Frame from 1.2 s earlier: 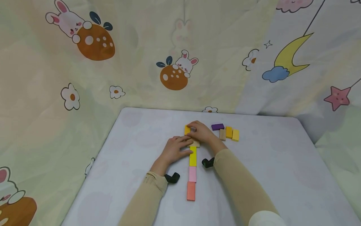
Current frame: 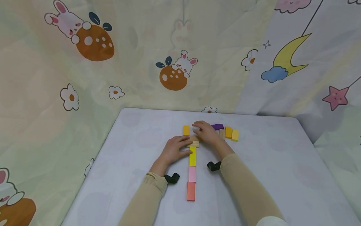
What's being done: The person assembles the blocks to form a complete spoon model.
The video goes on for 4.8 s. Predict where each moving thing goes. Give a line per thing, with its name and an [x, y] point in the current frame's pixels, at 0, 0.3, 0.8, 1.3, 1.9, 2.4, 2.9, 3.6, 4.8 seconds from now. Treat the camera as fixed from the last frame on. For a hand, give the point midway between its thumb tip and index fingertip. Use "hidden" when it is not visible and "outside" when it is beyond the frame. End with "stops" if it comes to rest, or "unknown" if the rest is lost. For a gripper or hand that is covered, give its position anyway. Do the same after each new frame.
short natural wood block: [222, 134] [222, 134] [222, 134] [222, 134] [222, 134] [222, 134] [222, 134] [222, 135] [203, 130]
right hand: [194, 128] [209, 130] [224, 139] [224, 142] [223, 141] [224, 140] [224, 135] [222, 136] [203, 129]

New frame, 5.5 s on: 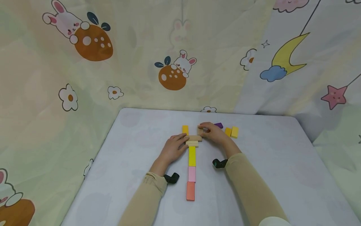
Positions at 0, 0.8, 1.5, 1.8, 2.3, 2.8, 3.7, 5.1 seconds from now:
orange block: [228, 132] [228, 132] [228, 132] [228, 132] [228, 132] [228, 132] [226, 132] [216, 129]
right hand: [201, 131] [201, 131] [202, 131] [203, 131] [221, 135] [233, 139] [228, 132] [221, 130]

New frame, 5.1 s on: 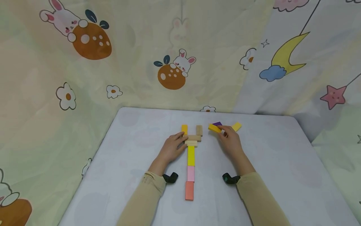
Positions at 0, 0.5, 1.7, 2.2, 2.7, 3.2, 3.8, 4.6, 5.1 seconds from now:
orange block: [215, 129] [196, 128] [189, 131] stops
right hand: [220, 130] [200, 129] [195, 131] [195, 132] [196, 132] [193, 132] [198, 131] [241, 127] [241, 126]

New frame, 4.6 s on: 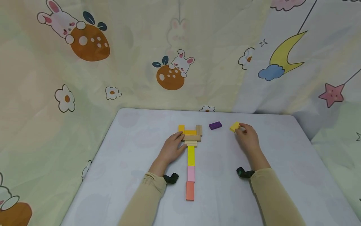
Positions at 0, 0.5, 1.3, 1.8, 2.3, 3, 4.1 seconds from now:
light yellow block: [235, 127] [234, 127] [233, 129] [233, 129] [233, 129] [208, 122] [190, 127]
right hand: [240, 126] [241, 126] [238, 129] [237, 130] [237, 129] [212, 123] [193, 126]

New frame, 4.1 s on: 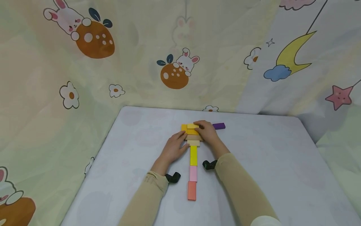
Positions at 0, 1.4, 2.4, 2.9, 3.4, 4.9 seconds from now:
purple block: [219, 126] [217, 127] [219, 126] [219, 126] [219, 126] [194, 120]
right hand: [196, 126] [217, 123] [224, 126] [224, 126] [223, 126] [198, 120]

